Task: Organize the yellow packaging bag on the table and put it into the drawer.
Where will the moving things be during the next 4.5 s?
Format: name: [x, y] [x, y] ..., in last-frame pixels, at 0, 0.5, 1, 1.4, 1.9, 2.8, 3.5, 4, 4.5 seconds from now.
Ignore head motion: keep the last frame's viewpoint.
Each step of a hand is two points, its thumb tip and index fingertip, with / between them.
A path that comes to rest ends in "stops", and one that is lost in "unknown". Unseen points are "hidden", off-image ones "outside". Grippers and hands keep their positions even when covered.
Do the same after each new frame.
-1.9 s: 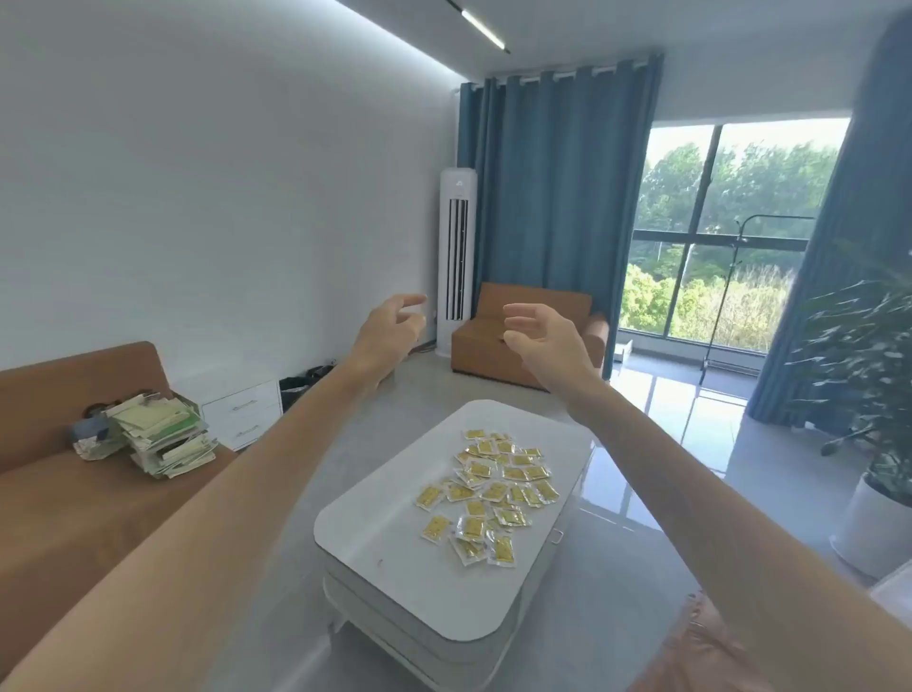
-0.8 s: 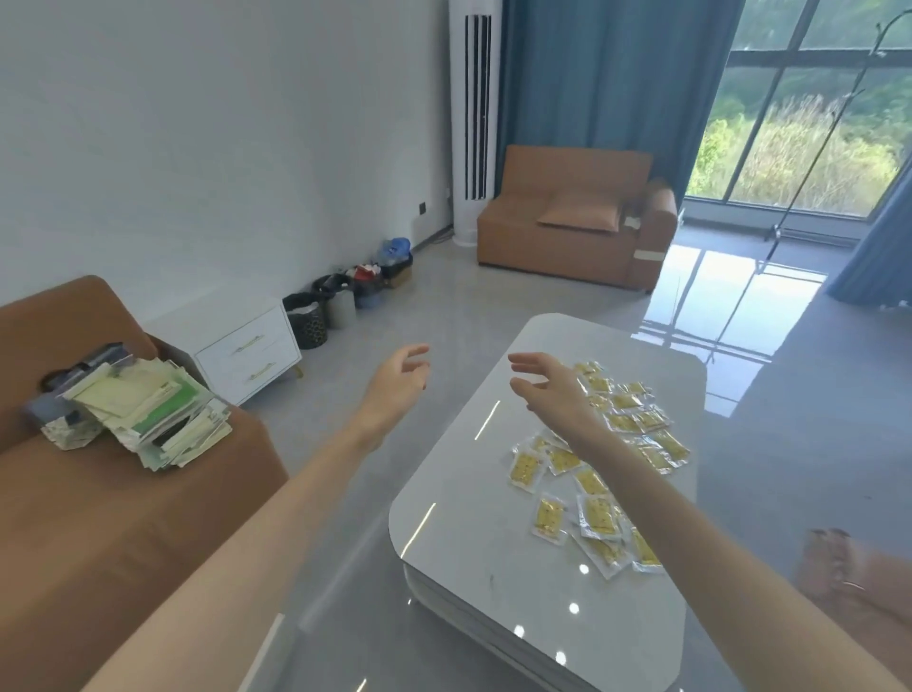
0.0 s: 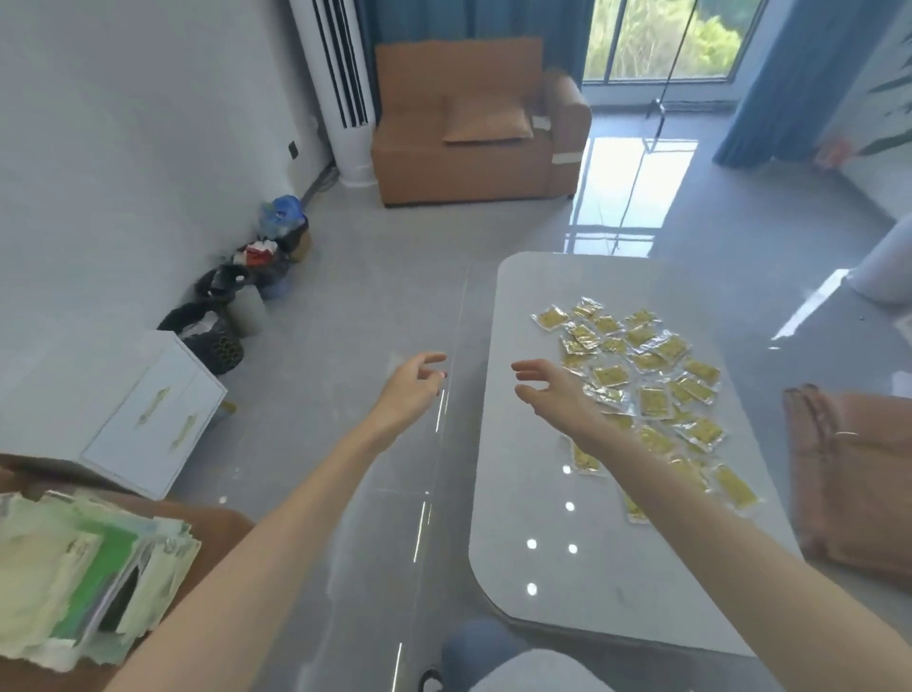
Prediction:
yellow packet stack: [550, 317] [550, 317] [550, 317] [550, 317] [550, 317] [556, 317] [531, 307] [536, 316] [533, 305]
left hand: [438, 371]/[446, 356] [437, 295]/[448, 289] [481, 244]/[494, 245] [512, 240]/[523, 243] [537, 277]/[541, 277] [557, 323]/[544, 315] [536, 301]/[531, 306] [540, 316]/[530, 314] [534, 306]/[531, 306]
right hand: [520, 385]/[512, 365] [502, 336]/[502, 326] [526, 288]/[531, 285] [540, 281]/[547, 282] [562, 314]/[571, 317] [575, 339]/[596, 353] [538, 322]/[540, 324] [575, 324]/[590, 316] [563, 328]/[578, 334]

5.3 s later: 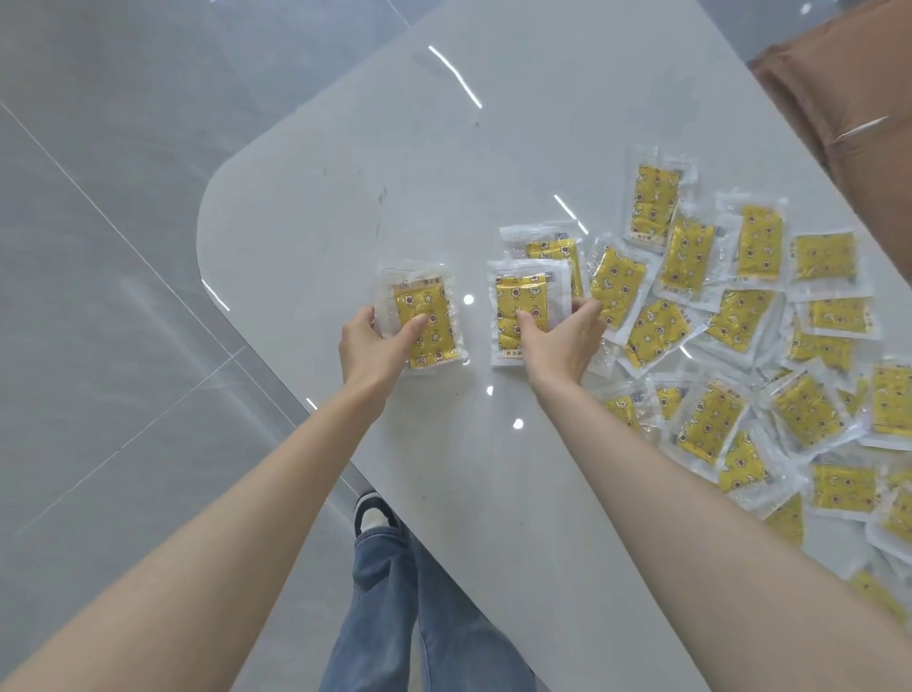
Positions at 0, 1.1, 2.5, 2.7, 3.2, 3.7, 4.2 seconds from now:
yellow packet stack: [425, 320] [417, 437] outside outside outside outside outside
yellow packet stack: [524, 311] [546, 399] outside outside outside outside outside
left hand: [423, 315]/[406, 315] [426, 412]/[401, 395] outside outside outside outside outside
right hand: [522, 308]/[566, 306] [548, 432]/[606, 410] outside outside outside outside outside

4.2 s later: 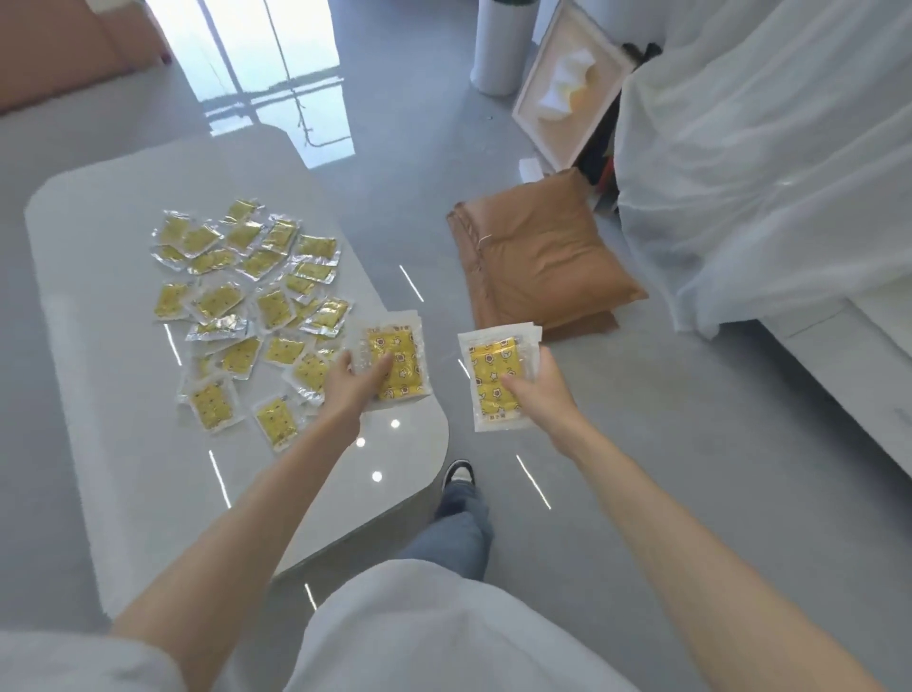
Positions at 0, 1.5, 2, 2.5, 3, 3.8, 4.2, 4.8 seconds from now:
yellow packet stack: [393, 360] [356, 255] [341, 278] [332, 285] [334, 286] [348, 279] [373, 261] [395, 296]
yellow packet stack: [499, 377] [407, 222] [389, 274] [389, 280] [395, 266] [405, 260] [421, 250] [391, 274]
white table drawer: [370, 262] [370, 262] [370, 262] [369, 277] [381, 267] [396, 259] [410, 261] [408, 266]
left hand: [393, 346]/[357, 347] [349, 243]/[338, 284] [339, 268]/[334, 288] [329, 282]/[326, 286] [332, 282]/[324, 290] [348, 276]/[339, 282] [371, 258]/[366, 262] [393, 292]/[385, 299]
right hand: [503, 376]/[511, 356] [413, 208]/[384, 211] [392, 264]/[368, 269] [383, 274]/[367, 287] [389, 262]/[375, 273] [403, 254]/[381, 259] [418, 246]/[403, 256] [394, 271]/[378, 271]

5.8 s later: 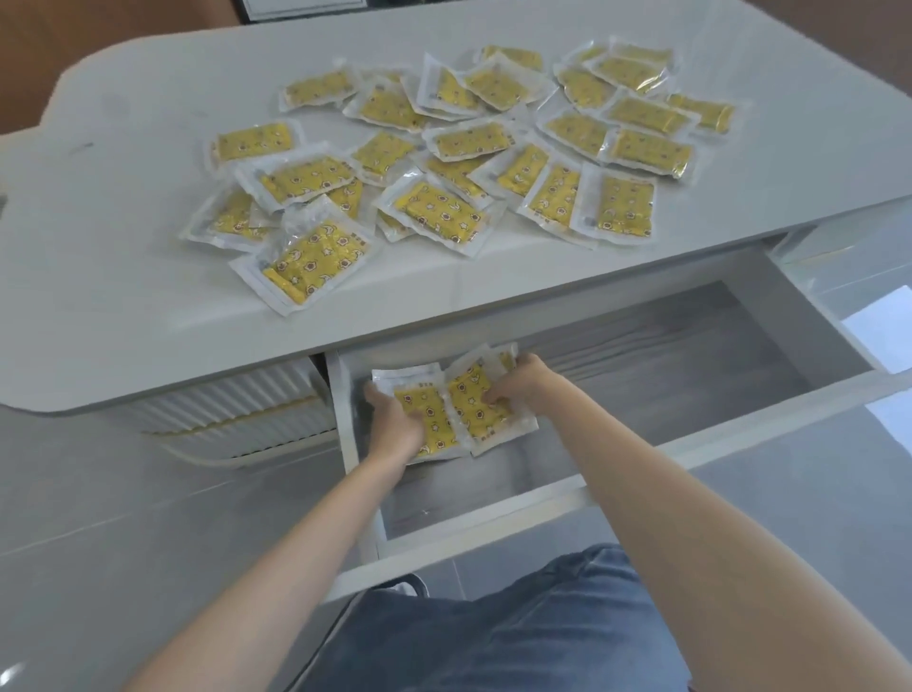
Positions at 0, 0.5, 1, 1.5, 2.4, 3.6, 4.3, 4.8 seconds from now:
yellow packet stack: [422, 417] [410, 404] [394, 409] [396, 406] [402, 413] [398, 418] stops
yellow packet stack: [483, 398] [477, 401] [463, 401] [468, 397] [460, 401] [472, 394] [478, 405] [478, 405]
left hand: [413, 413]/[368, 381] [458, 473]/[456, 382] [454, 452]/[438, 372] [474, 439]/[457, 363] [449, 456]/[435, 368] [454, 446]/[447, 368] [478, 377]/[488, 342] [522, 345]/[532, 312]
right hand: [480, 399]/[515, 359] [500, 432]/[488, 350] [490, 427]/[464, 355] [504, 392]/[498, 382] [487, 433]/[456, 369] [487, 381]/[493, 372] [506, 357]/[514, 349] [591, 330]/[580, 317]

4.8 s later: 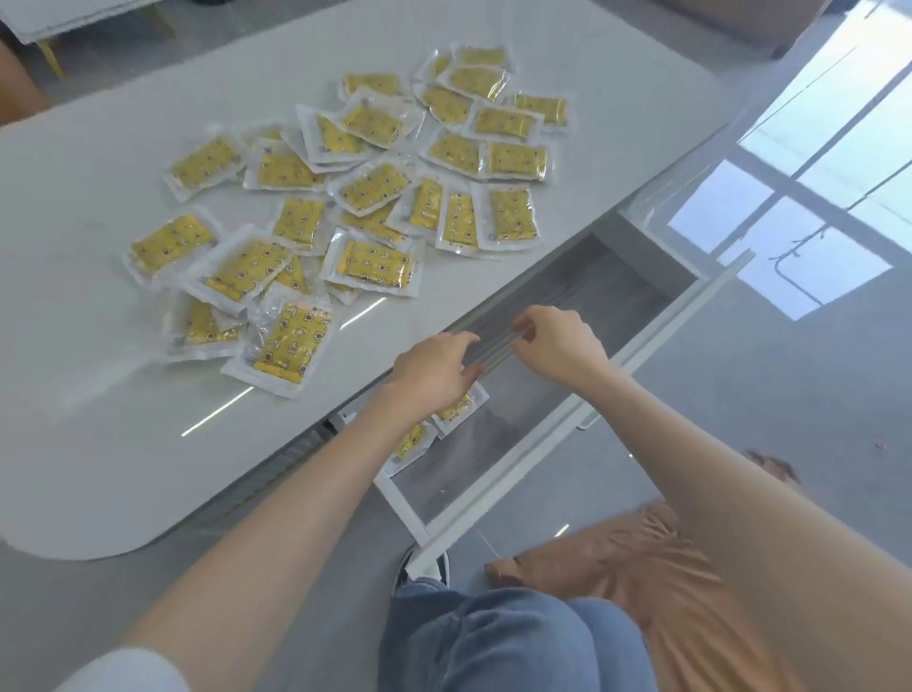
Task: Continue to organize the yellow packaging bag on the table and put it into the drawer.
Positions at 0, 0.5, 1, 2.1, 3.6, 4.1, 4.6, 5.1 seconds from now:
yellow packet stack: [482, 57] [482, 57] [482, 57] [482, 57] [482, 57] [482, 57] [491, 52] [455, 58]

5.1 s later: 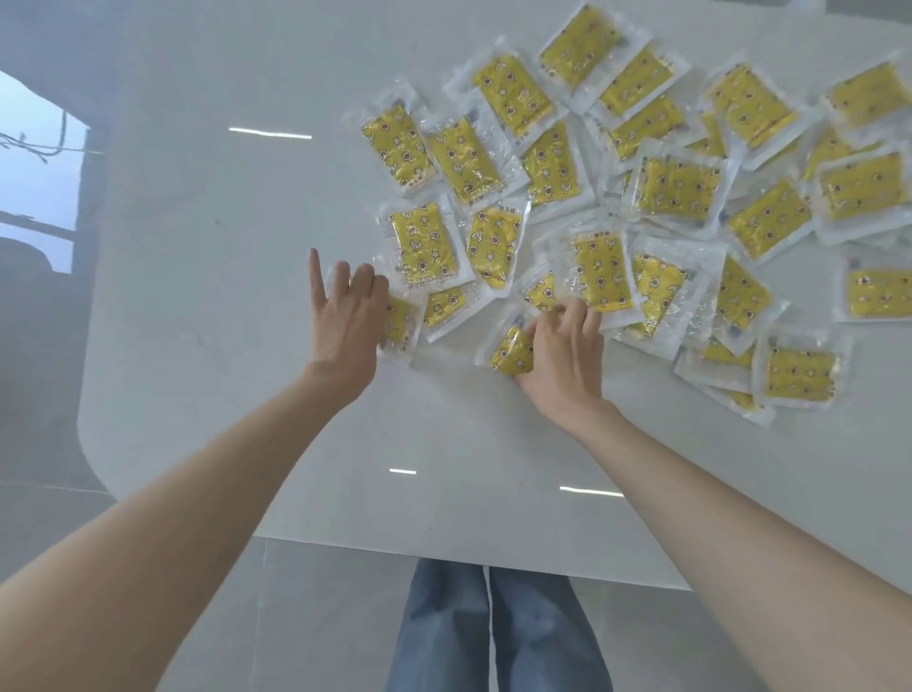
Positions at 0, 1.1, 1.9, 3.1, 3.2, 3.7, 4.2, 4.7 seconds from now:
yellow packet stack: [388, 321] [428, 279] [427, 275] [441, 397] [446, 400] [444, 396] [430, 395] [684, 545]
yellow packet stack: [601, 273] [586, 296] [577, 296] [517, 392] [517, 393] [517, 389] [555, 381] [822, 489]
left hand: [362, 331]/[368, 290] [420, 261]/[445, 237] [426, 285]/[433, 247] [470, 401]/[404, 368] [469, 408]/[410, 362] [462, 409]/[405, 381] [442, 407]/[411, 402] [764, 601]/[672, 502]
right hand: [527, 368]/[536, 327] [596, 277]/[624, 259] [556, 288]/[616, 265] [513, 423]/[544, 345] [511, 428]/[543, 345] [511, 401]/[547, 374] [566, 400]/[575, 374] outside

